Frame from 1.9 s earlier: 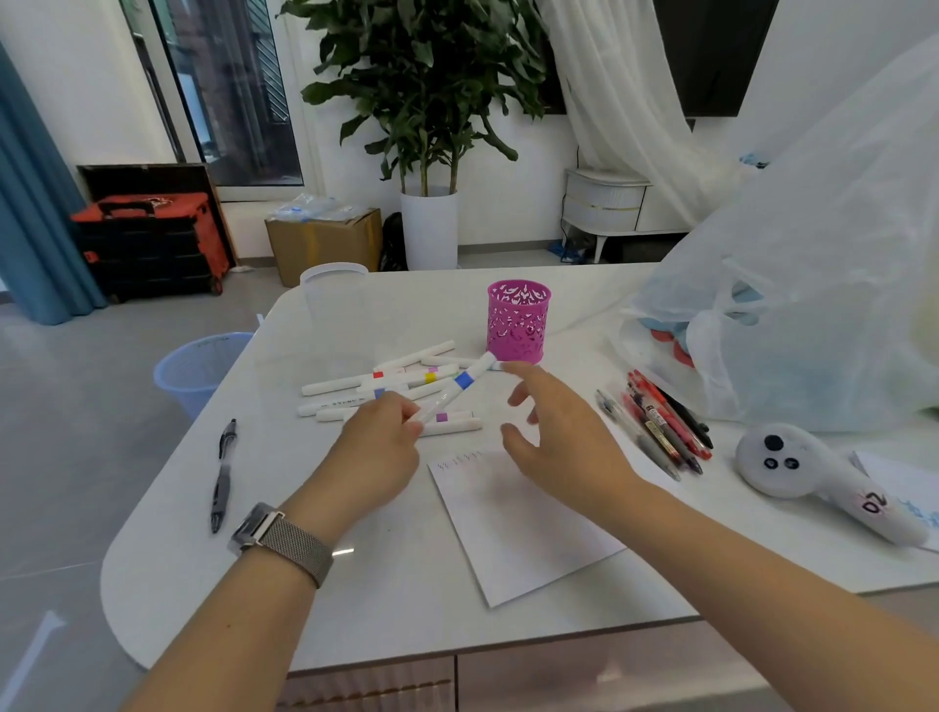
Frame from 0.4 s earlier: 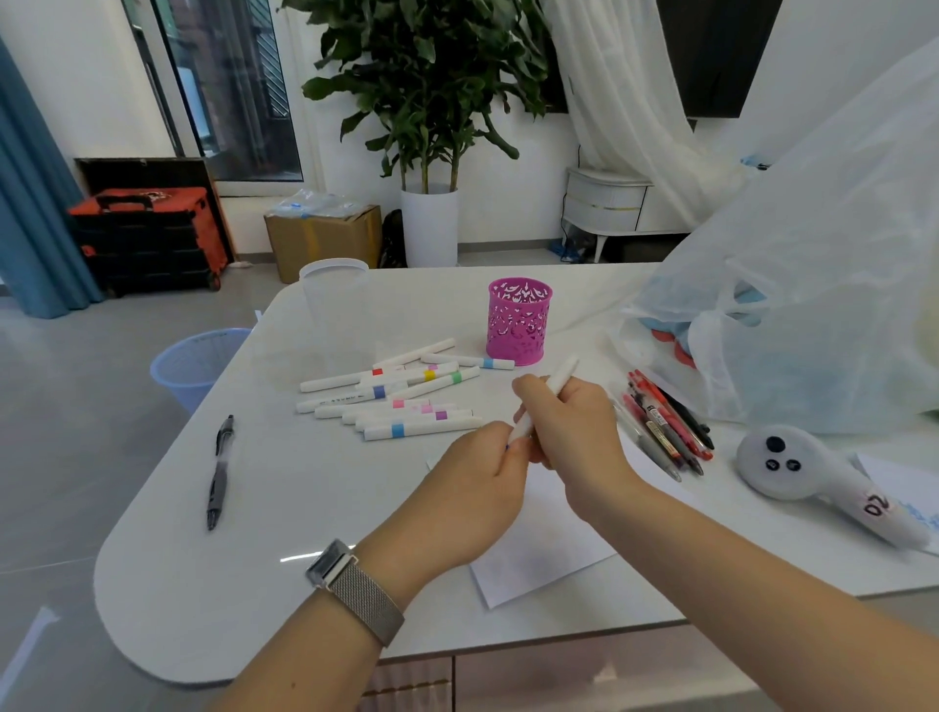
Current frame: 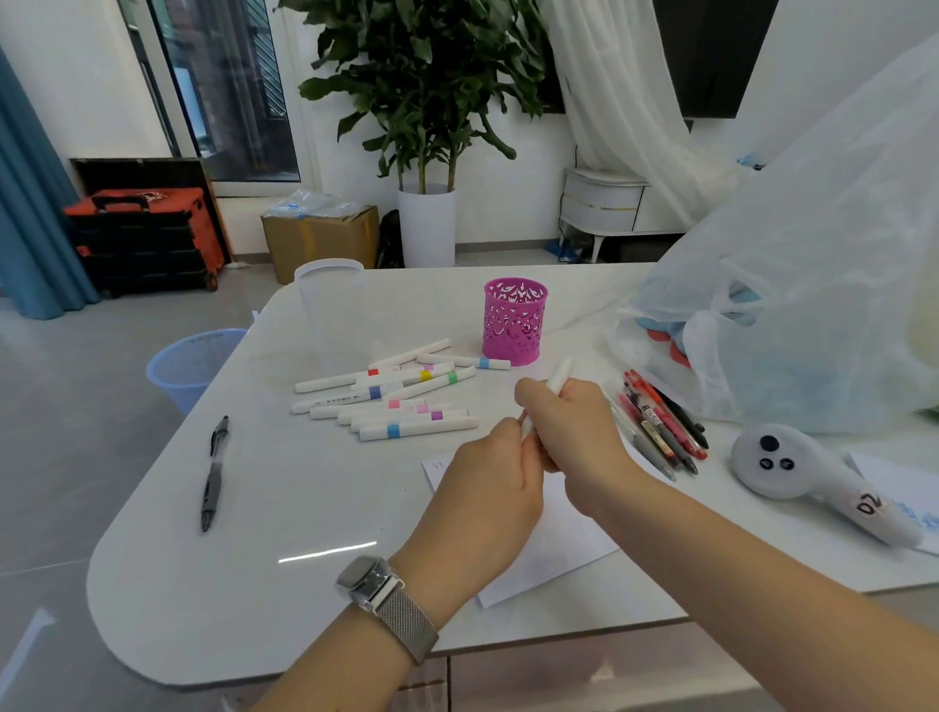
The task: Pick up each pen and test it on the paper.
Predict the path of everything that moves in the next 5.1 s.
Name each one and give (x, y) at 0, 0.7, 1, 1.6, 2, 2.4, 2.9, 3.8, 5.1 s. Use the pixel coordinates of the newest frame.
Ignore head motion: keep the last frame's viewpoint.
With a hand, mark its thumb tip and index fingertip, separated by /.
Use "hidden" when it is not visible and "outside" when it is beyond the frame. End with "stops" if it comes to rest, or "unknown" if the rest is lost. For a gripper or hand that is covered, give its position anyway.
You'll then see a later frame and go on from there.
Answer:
white marker with dark blue band: (541, 399) (540, 408) (556, 401) (525, 403) (549, 414) (533, 421) (532, 424) (559, 383) (520, 413)
left hand: (537, 417)/(543, 459) (531, 420)/(538, 464) (523, 452)/(484, 450) (444, 547)/(463, 485) (422, 545)/(451, 523) (431, 541)/(454, 516) (433, 536)/(457, 523) (457, 434)/(445, 438) (464, 425)/(476, 433)
right hand: (520, 398)/(540, 413) (522, 406)/(539, 418) (551, 376)/(541, 398) (487, 398)/(486, 406) (513, 415)/(533, 428) (491, 419)/(514, 437) (497, 428)/(519, 439) (532, 353)/(522, 380) (491, 389)/(525, 413)

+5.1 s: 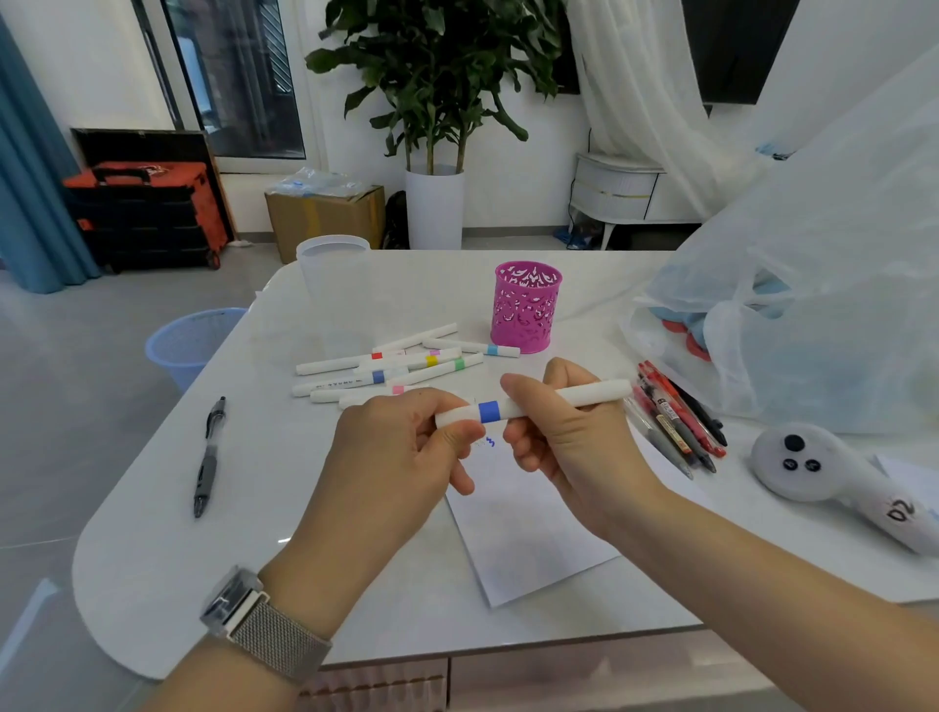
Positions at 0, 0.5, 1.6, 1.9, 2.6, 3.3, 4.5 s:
white marker with dark blue band: (534, 404) (580, 395) (649, 386) (651, 394) (656, 414) stops
white marker with light blue band: (420, 415) (420, 415) (437, 358) (499, 344) (711, 380) (560, 406) (628, 344)
left hand: (474, 415)/(487, 425) (439, 404)/(439, 406) (404, 383)/(405, 380) (482, 372)/(491, 385) (358, 392)/(342, 437) (481, 495)/(440, 495) (488, 480)/(442, 499)
right hand: (504, 377)/(540, 404) (575, 349)/(566, 376) (651, 392)/(666, 394) (558, 370)/(567, 365) (691, 357)/(709, 368) (531, 401)/(559, 415) (593, 321)/(604, 344)

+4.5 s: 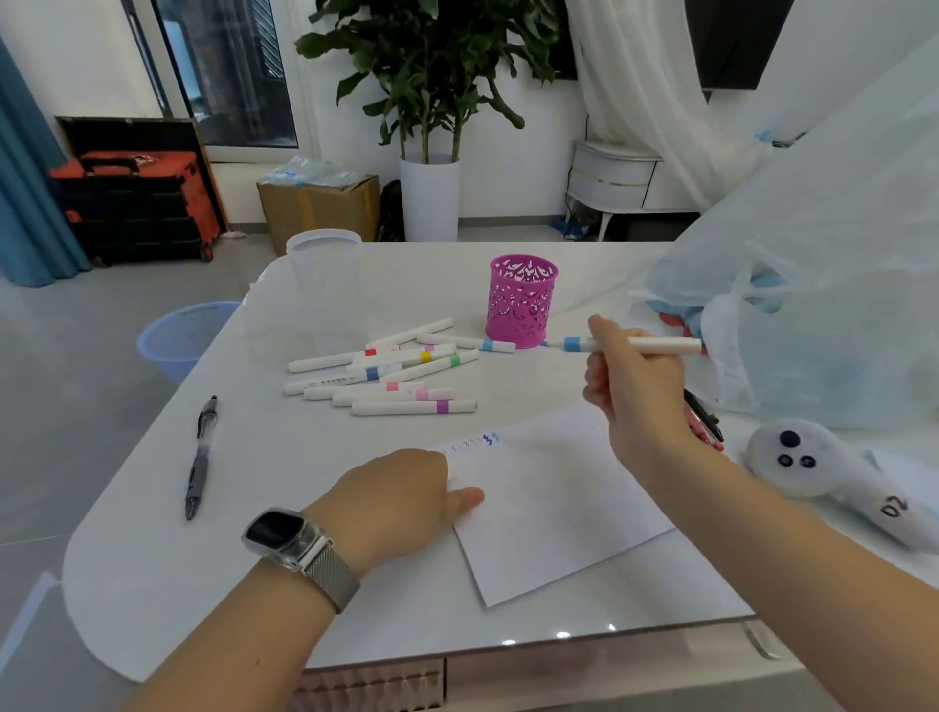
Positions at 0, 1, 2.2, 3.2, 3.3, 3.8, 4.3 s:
white marker with light blue band: (624, 345) (594, 386) (517, 445) (647, 392) (650, 406) stops
white marker with purple band: (414, 407) (414, 407) (414, 407) (436, 415) (439, 420) (458, 465) (498, 386)
left hand: (483, 479)/(436, 499) (502, 417)/(504, 420) (473, 422)/(463, 430) (415, 421)/(418, 399) (411, 425)/(412, 415) (451, 423)/(456, 398) (471, 381)/(483, 369)
right hand: (589, 318)/(599, 342) (581, 336)/(584, 371) (561, 392)/(571, 438) (666, 398)/(689, 382) (634, 393)/(637, 356) (518, 442)/(470, 406) (498, 419)/(503, 388)

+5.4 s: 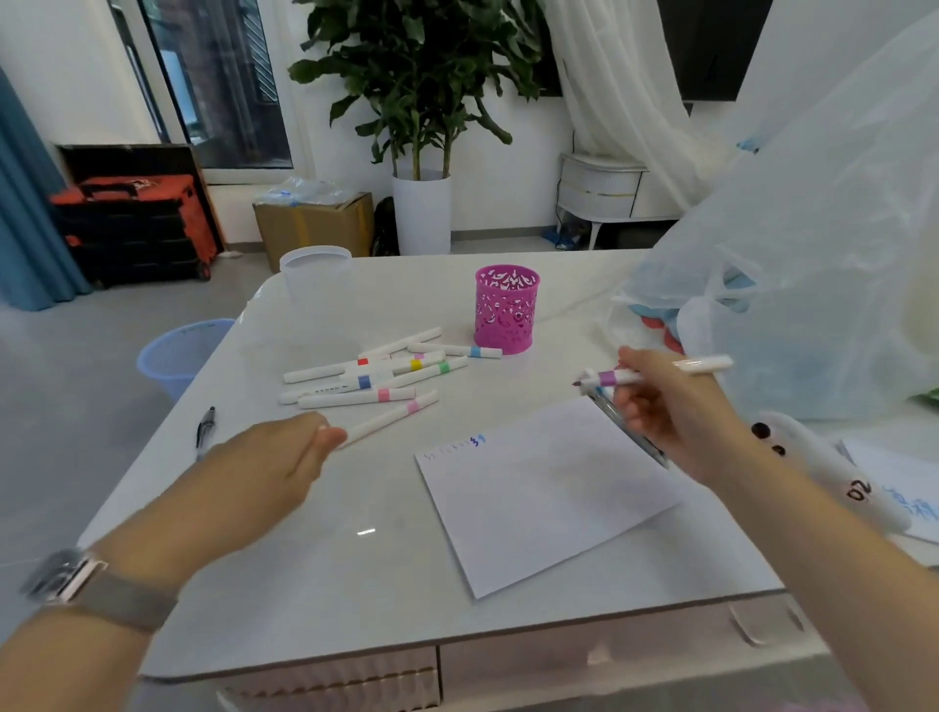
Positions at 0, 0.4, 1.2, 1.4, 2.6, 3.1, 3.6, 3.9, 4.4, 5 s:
white marker with purple band: (656, 371) (538, 388) (524, 403) (528, 403) (546, 348) (553, 351) (531, 376) (526, 408) (580, 345) (658, 402)
white marker with light pink band: (384, 421) (384, 421) (384, 421) (384, 421) (384, 421) (384, 421) (384, 421) (384, 421) (400, 411) (427, 374)
left hand: (339, 421)/(309, 466) (473, 487)/(437, 487) (470, 504)/(429, 506) (469, 504)/(430, 506) (457, 386)/(452, 407) (461, 389)/(452, 412) (476, 400)/(472, 417) (466, 421)/(458, 436) (398, 423)/(382, 389) (393, 394)/(404, 424)
right hand: (620, 347)/(619, 370) (500, 380)/(501, 406) (493, 396)/(506, 422) (501, 403)/(508, 423) (521, 315)/(533, 351) (528, 324)/(534, 353) (508, 358)/(541, 378) (502, 398)/(540, 411) (555, 325)/(549, 346) (532, 395)/(507, 332)

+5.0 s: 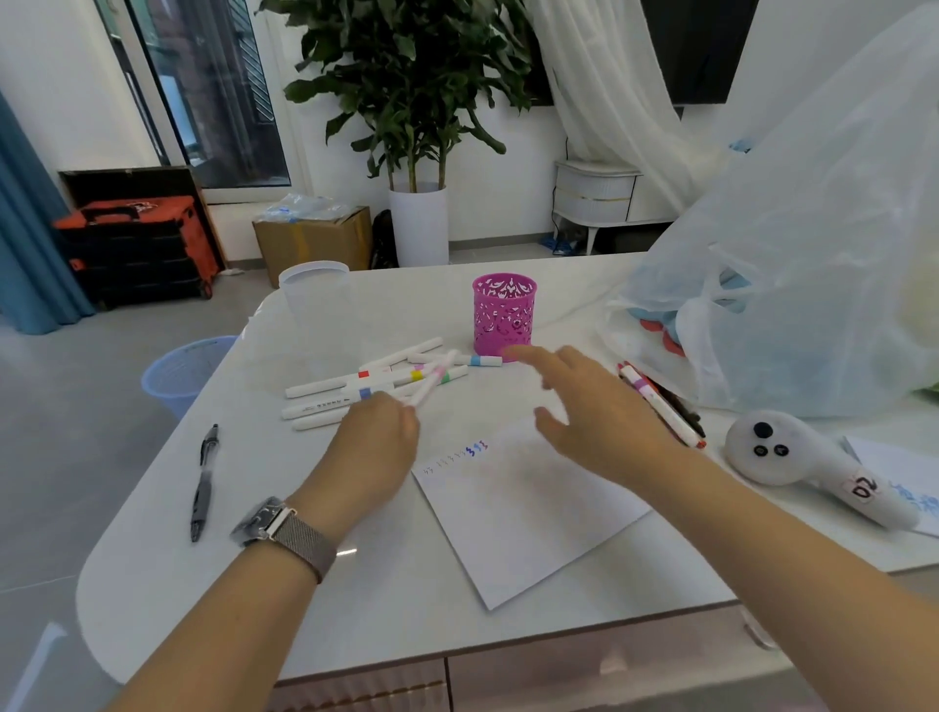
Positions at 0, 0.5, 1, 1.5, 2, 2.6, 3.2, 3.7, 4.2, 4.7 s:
white marker with light pink band: (427, 385) (573, 383) (539, 400) (542, 375) (521, 393) (518, 399) (574, 379) (542, 401) (531, 407) (587, 355)
left hand: (394, 406)/(405, 435) (475, 412)/(475, 371) (493, 423)/(469, 465) (499, 391)/(483, 460) (473, 417)/(455, 468) (473, 415)/(454, 476) (478, 458)/(466, 506) (469, 482)/(446, 506) (471, 488)/(446, 509) (470, 477)/(442, 504)
right hand: (532, 402)/(505, 341) (512, 359)/(519, 400) (494, 379)/(505, 418) (500, 360)/(530, 398) (486, 377)/(510, 417) (483, 377)/(511, 424) (537, 364)/(543, 386) (497, 398)/(523, 420) (497, 416)/(521, 426) (532, 343)/(545, 362)

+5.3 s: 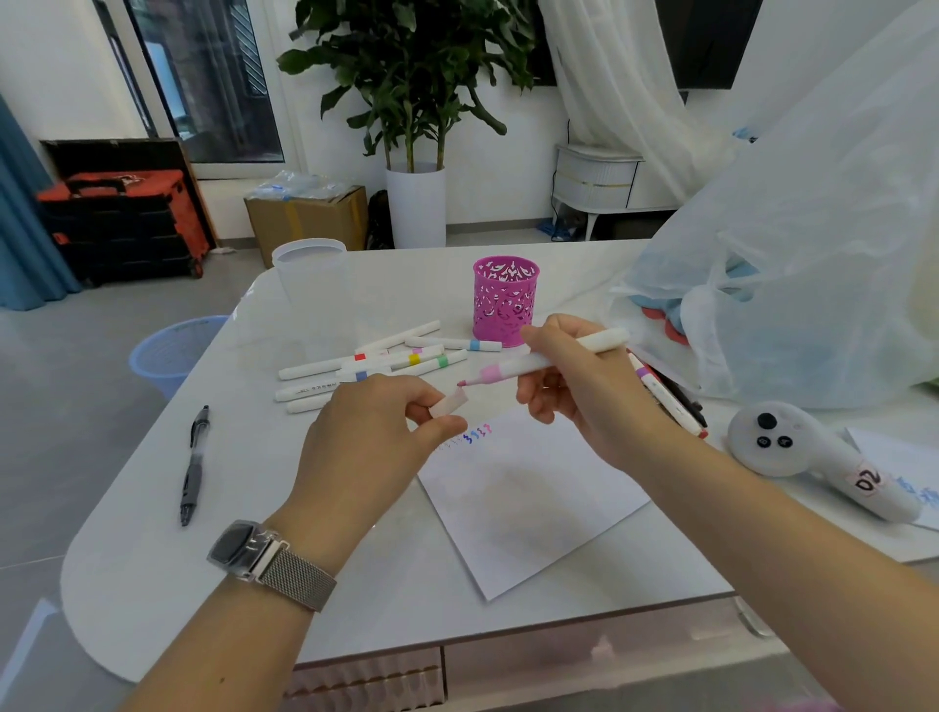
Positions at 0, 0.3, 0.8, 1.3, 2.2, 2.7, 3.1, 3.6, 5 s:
white marker with light pink band: (544, 360) (547, 363) (528, 372) (515, 391) (587, 368) (607, 371) (622, 377) (652, 389) hidden
white marker with coral pink band: (311, 404) (311, 404) (311, 404) (311, 404) (311, 404) (392, 403) (467, 362) (589, 358) (655, 336)
left hand: (464, 412)/(452, 412) (462, 404)/(453, 404) (472, 409)/(473, 408) (452, 413)/(451, 417) (350, 404)/(347, 374) (358, 409)/(366, 404) (425, 390)/(450, 406) (501, 404)/(502, 386) (469, 430)/(442, 488)
right hand: (522, 330)/(537, 360) (523, 335)/(538, 364) (504, 345)/(548, 370) (492, 366)/(533, 389) (588, 355)/(580, 365) (625, 362)/(618, 358) (537, 388)/(505, 339) (515, 359)/(521, 386) (625, 335)/(633, 337)

